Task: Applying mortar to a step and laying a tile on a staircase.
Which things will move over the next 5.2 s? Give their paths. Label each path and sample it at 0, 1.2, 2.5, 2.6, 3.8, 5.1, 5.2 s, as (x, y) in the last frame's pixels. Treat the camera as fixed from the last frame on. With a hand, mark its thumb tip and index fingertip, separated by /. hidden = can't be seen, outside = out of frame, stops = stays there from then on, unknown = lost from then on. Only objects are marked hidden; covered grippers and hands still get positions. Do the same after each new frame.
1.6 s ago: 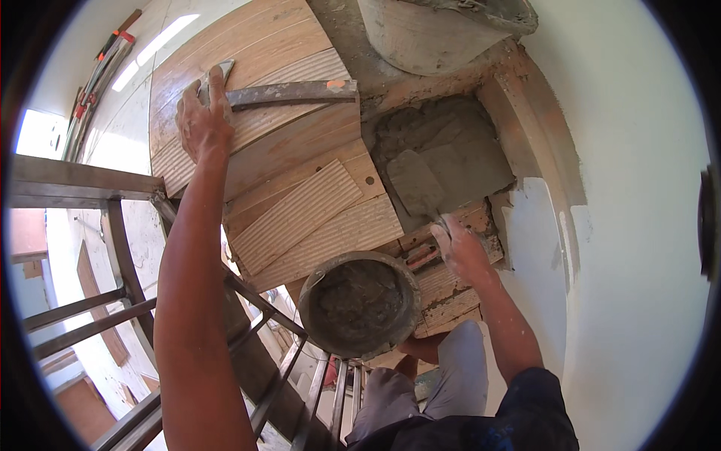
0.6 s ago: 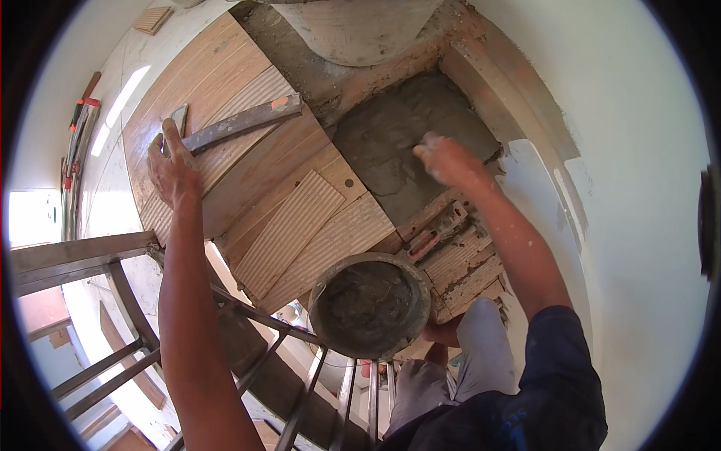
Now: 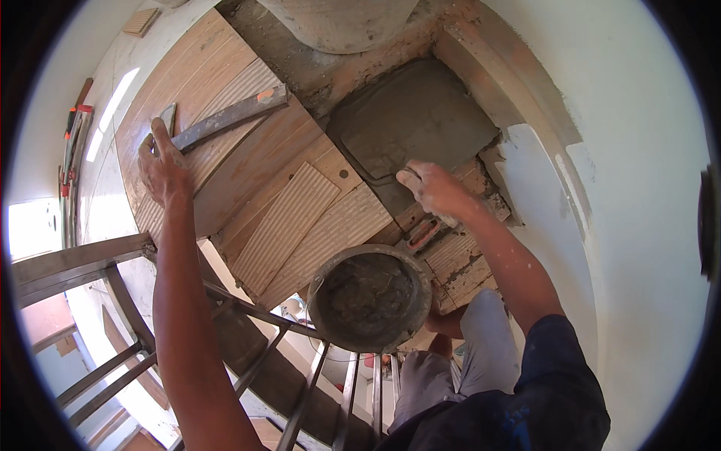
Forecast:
metal trowel with wooden handle: (367, 161) (389, 171) (472, 149) (435, 167) (482, 138) (389, 115) (409, 106)
right hand: (401, 176)/(409, 171) (424, 183)/(427, 196) (489, 181)/(488, 191) (462, 201)/(467, 202) (507, 161)/(505, 170) (422, 124)/(426, 133) (438, 120)/(440, 119)

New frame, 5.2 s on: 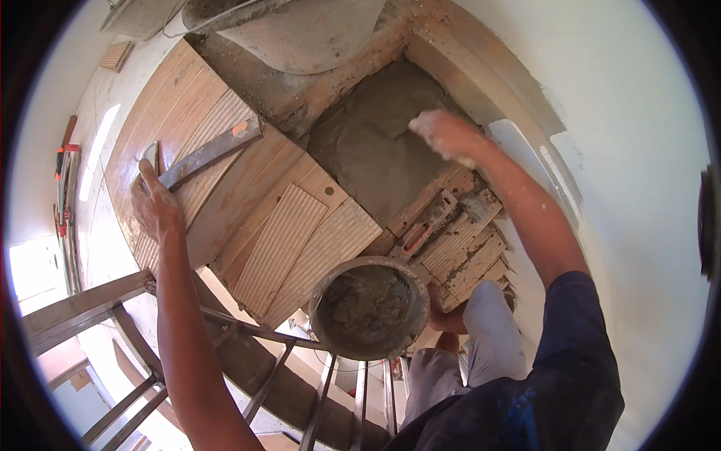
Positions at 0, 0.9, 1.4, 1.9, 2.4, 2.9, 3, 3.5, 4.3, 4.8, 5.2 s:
metal trowel with wooden handle: (383, 117) (341, 158) (334, 152) (348, 140) (350, 161) (396, 157) (407, 165) (464, 143) (329, 157) (383, 215) (354, 174)
right hand: (414, 127)/(416, 125) (377, 167)/(385, 174) (361, 171)/(374, 170) (368, 162)/(382, 161) (375, 181)/(390, 181) (428, 166)/(438, 171) (435, 174)/(446, 176) (481, 178)/(481, 176) (351, 203)/(353, 192) (411, 259)/(419, 243) (379, 222)/(388, 208)

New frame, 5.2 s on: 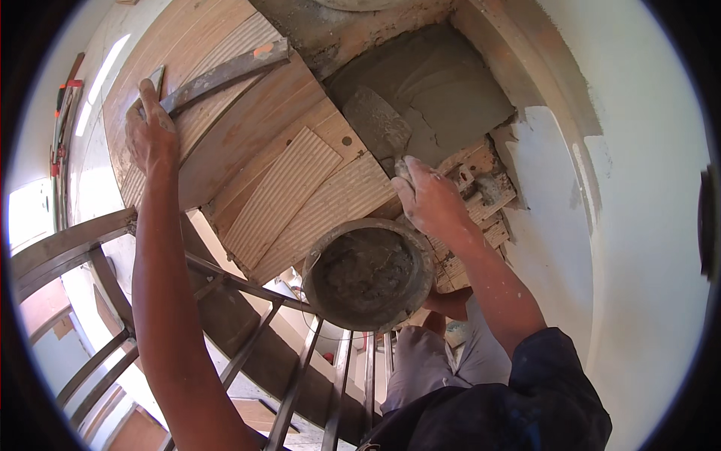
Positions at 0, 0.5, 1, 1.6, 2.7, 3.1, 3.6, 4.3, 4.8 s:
metal trowel with wooden handle: (381, 125) (405, 155) (402, 105) (423, 117) (469, 146) (450, 142) (495, 128) (503, 162) (439, 210)
right hand: (400, 182)/(411, 169) (417, 212)/(427, 194) (418, 146)/(428, 145) (446, 165)/(448, 162) (494, 182)/(490, 177) (485, 184)/(481, 180) (513, 167)/(508, 171) (490, 213)/(506, 201) (447, 272)/(460, 250)

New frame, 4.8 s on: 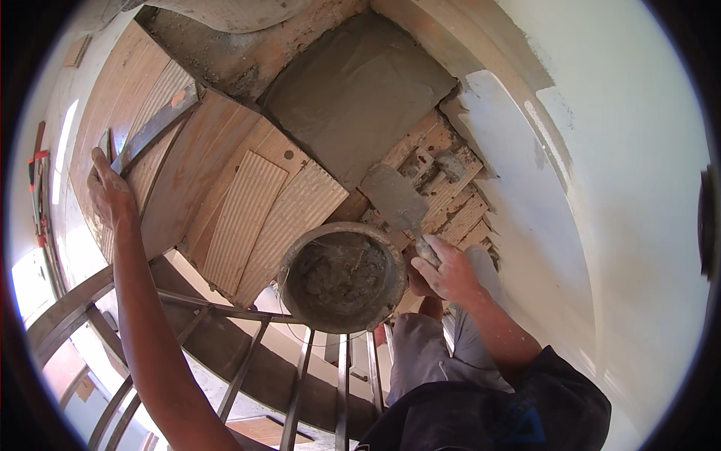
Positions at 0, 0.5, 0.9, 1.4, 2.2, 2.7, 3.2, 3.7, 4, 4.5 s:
metal trowel with wooden handle: (398, 201) (419, 113) (455, 101) (388, 148) (353, 164) (394, 115) (380, 102) (451, 136) (399, 128) (433, 90)
right hand: (417, 262)/(428, 237) (434, 185)/(448, 162) (464, 159)/(472, 148) (425, 172)/(428, 183) (389, 203)/(396, 196) (417, 158)/(424, 168) (411, 119)/(420, 130) (473, 176)/(472, 187) (436, 167)/(439, 174) (463, 102)/(465, 116)

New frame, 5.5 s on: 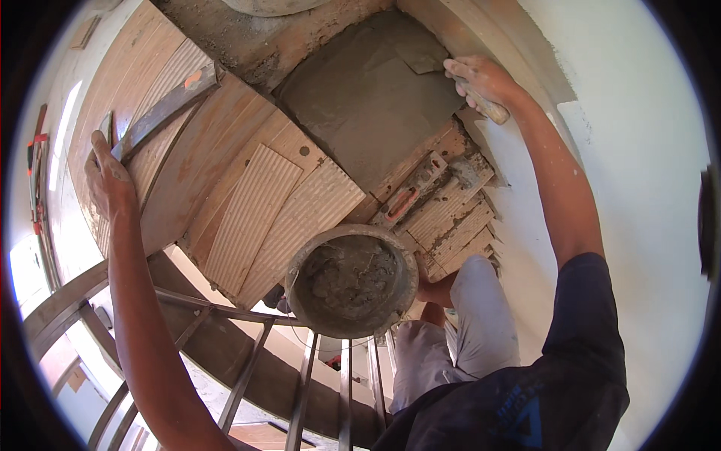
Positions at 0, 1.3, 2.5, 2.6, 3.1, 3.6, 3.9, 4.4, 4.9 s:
metal trowel with wooden handle: (420, 58) (473, 106) (436, 83) (457, 96) (386, 146) (450, 90) (484, 134) (416, 197) (410, 129)
left hand: (97, 132)/(95, 150) (98, 132)/(94, 151) (99, 131)/(95, 151) (98, 130)/(94, 150) (95, 131)/(92, 152) (96, 137)/(94, 154) (98, 145)/(95, 158) (112, 159)/(102, 148) (118, 146)/(100, 157)
right hand: (447, 63)/(452, 79) (507, 122)/(502, 139) (461, 98)/(464, 114) (484, 112)/(482, 129) (422, 168)/(422, 176) (474, 119)/(475, 133) (507, 169)/(500, 182) (437, 247)/(445, 250) (423, 167)/(433, 161)

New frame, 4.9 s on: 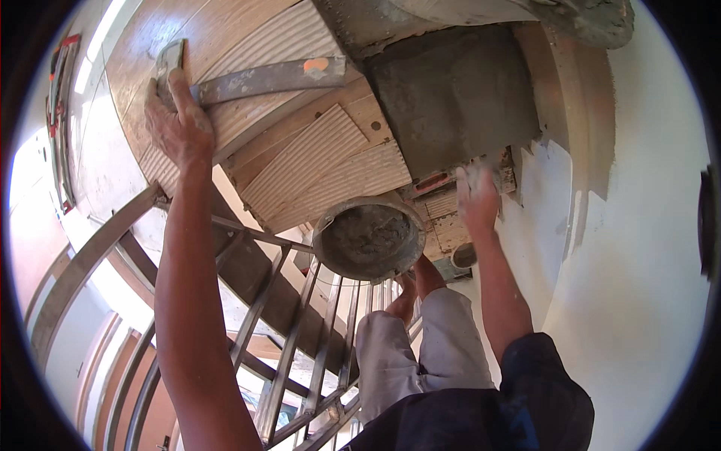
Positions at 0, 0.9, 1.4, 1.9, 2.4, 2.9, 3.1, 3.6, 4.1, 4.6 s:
metal trowel with wooden handle: (473, 142) (493, 249) (500, 253) (514, 253) hidden outside outside outside outside hidden
narrow ribbed wood-look tile: (303, 162) (304, 160) (310, 168) outside outside outside outside outside outside hidden
left hand: (191, 76)/(161, 77) (319, 180)/(283, 156) (325, 196)/(291, 151) outside/(232, 425) unknown
right hand: (468, 178)/(478, 176) (474, 286)/(482, 283) (479, 294)/(486, 294) (503, 300)/(512, 289) (655, 236)/(672, 209) (604, 23)/(600, 22) (576, 3)/(580, 11) (614, 44)/(594, 25) unknown

